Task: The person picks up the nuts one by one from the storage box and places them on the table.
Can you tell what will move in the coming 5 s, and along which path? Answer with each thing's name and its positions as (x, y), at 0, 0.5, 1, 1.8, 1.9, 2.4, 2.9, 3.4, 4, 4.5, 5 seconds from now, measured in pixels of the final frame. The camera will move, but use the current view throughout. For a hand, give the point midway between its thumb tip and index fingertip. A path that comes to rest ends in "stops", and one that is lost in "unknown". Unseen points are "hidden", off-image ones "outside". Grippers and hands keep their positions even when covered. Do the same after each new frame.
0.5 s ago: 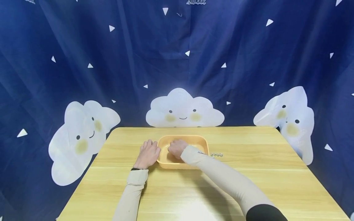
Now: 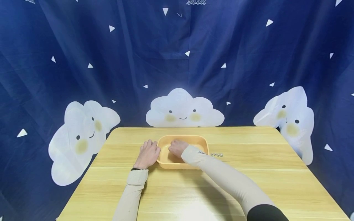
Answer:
right hand: (174, 152) (173, 153) (175, 153) (176, 152) (176, 153) (177, 152) (179, 153) (182, 152) (186, 149) (193, 149) (197, 148)

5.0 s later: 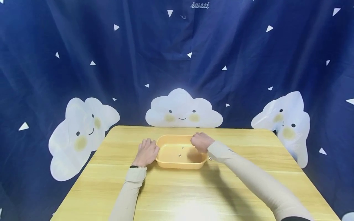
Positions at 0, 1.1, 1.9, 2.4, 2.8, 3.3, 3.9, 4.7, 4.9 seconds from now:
right hand: (196, 148) (213, 145) (217, 157) (217, 160) (217, 160) (218, 159) (217, 158) (216, 158) (215, 153)

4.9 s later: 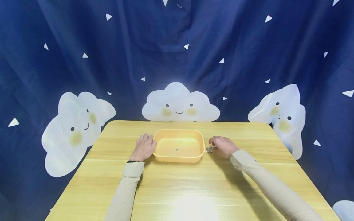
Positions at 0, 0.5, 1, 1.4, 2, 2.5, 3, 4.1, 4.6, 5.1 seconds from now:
right hand: (212, 147) (208, 136) (194, 135) (181, 138) (177, 146) (174, 148) stops

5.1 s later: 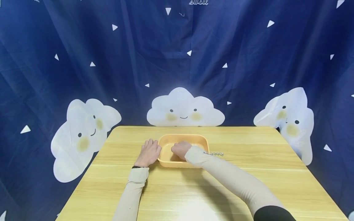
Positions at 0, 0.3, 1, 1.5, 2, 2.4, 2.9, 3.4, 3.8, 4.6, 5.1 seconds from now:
right hand: (178, 154) (178, 154) (179, 154) (183, 153) (187, 151) (190, 150) (193, 149) (198, 148) (202, 147) (210, 145) (218, 147)

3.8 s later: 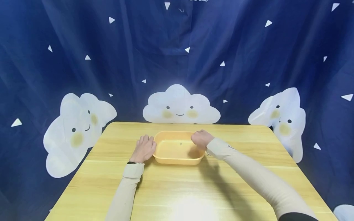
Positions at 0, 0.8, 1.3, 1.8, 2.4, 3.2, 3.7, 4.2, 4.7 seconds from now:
right hand: (198, 144) (206, 142) (214, 145) (218, 152) (218, 155) (219, 156) (218, 156) (217, 153) (205, 138)

